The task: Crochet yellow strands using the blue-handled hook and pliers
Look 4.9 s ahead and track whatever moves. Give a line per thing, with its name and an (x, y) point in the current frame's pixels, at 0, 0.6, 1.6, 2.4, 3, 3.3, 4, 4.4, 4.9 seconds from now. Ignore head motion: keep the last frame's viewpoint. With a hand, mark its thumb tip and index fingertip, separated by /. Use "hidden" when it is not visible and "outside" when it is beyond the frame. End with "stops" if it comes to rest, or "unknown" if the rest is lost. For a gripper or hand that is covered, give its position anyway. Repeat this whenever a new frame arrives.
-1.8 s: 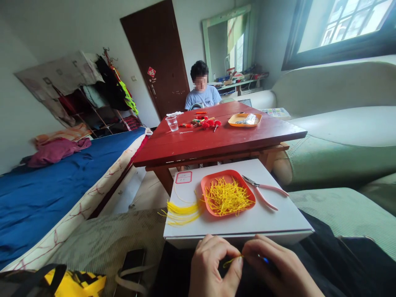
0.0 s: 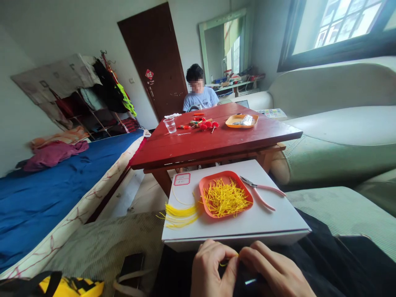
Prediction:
blue-handled crochet hook: (252, 280) (254, 278) (258, 286) (261, 256) (263, 276) (267, 290) (261, 254) (261, 257) (263, 285)
left hand: (237, 254)/(238, 266) (238, 256)/(240, 270) (237, 257)/(243, 269) (237, 256)/(241, 269) (243, 266)/(239, 277) (247, 270)/(243, 280) (238, 263)/(239, 272) stops
right hand: (255, 261)/(243, 265) (258, 263)/(244, 268) (257, 264)/(244, 268) (243, 253)/(246, 265) (248, 262)/(249, 280) (257, 267)/(253, 290) (242, 257)/(252, 268) (243, 257)/(250, 269) (254, 265)/(249, 276)

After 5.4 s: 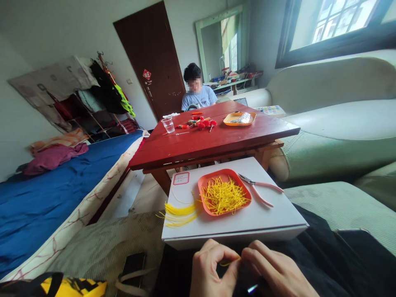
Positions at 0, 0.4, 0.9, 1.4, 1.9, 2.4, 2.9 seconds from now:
blue-handled crochet hook: (254, 288) (263, 259) (265, 283) (269, 290) (267, 260) (266, 253) (261, 264)
yellow strand: (233, 262) (239, 264) (242, 263) (245, 263) (246, 267) (242, 262) (245, 258)
left hand: (239, 259)/(241, 266) (238, 263)/(242, 272) (242, 268)/(240, 273) (244, 264)/(243, 273) (242, 272)/(243, 272) (239, 265)/(234, 264) (248, 263)/(247, 255)
right hand: (256, 262)/(244, 268) (246, 259)/(251, 270) (257, 267)/(261, 285) (255, 266)/(258, 287) (246, 258)/(261, 275) (246, 250)/(258, 267) (256, 253)/(256, 270)

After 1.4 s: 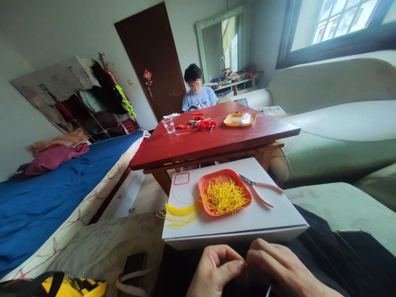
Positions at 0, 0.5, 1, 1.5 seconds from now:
blue-handled crochet hook: (269, 290) (268, 260) (266, 253) (261, 264)
left hand: (245, 264)/(244, 273) (243, 272)/(243, 272) (239, 265)/(234, 264) (249, 264)/(248, 255)
right hand: (256, 266)/(258, 287) (246, 258)/(261, 275) (246, 251)/(258, 267) (256, 254)/(256, 270)

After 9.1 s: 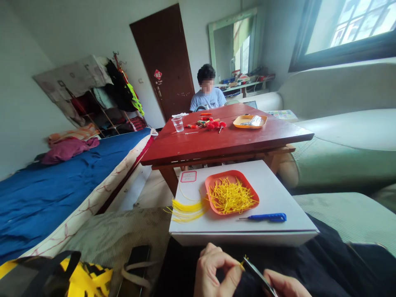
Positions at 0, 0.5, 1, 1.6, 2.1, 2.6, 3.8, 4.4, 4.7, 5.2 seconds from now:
blue-handled crochet hook: (267, 218) (267, 218) (267, 218) (267, 218) (268, 225) hidden (199, 191) (238, 210) (272, 226) (266, 234)
pink-handled pliers: hidden hidden (311, 204) (263, 187) stops
yellow strand: (241, 266) (221, 260) hidden hidden hidden hidden hidden hidden hidden hidden
yellow strand: hidden hidden hidden hidden hidden (190, 198) (157, 212) (161, 214) (203, 217) (232, 237)
left hand: (242, 267)/(240, 279) (224, 254)/(224, 265) (218, 214)/(221, 220) (190, 190)/(193, 192) (190, 200)/(194, 204) (181, 191)/(181, 197) (154, 216)/(155, 220) (174, 220)/(176, 225) (203, 227)/(203, 231) (227, 237)/(223, 248)

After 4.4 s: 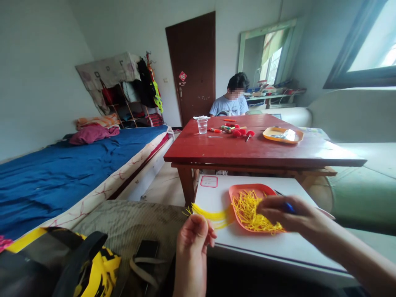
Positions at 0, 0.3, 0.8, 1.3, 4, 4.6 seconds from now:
blue-handled crochet hook: (272, 224) (320, 253) (317, 261) (309, 261) hidden (301, 254)
yellow strand: (191, 211) (237, 225) (269, 254) (268, 264) (275, 263) (275, 263)
left hand: (206, 221)/(205, 227) (240, 236)/(236, 240) (266, 253)/(254, 263) (269, 263)/(260, 274) (272, 264)/(263, 275) (279, 269)/(280, 268)

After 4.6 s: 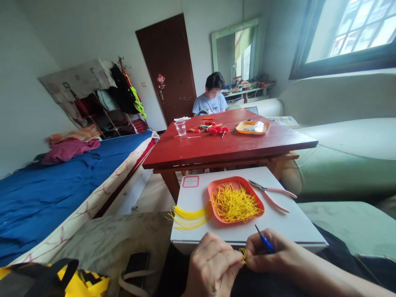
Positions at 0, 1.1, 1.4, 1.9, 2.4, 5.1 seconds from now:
blue-handled crochet hook: (265, 242) (268, 242) (267, 243) (267, 245) (266, 247) (260, 259)
yellow strand: (243, 255) (244, 256) (243, 265) (243, 264) (243, 257) (237, 257)
left hand: (245, 261)/(247, 259) (241, 280)/(233, 253) (238, 243)/(246, 269) (247, 263)/(242, 269) (243, 257)/(242, 262) (239, 256)/(237, 269)
right hand: (244, 264)/(252, 267) (250, 265)/(256, 266) (268, 265)/(263, 278) (277, 264)/(268, 276) (248, 268)/(253, 270) (255, 265)/(246, 246)

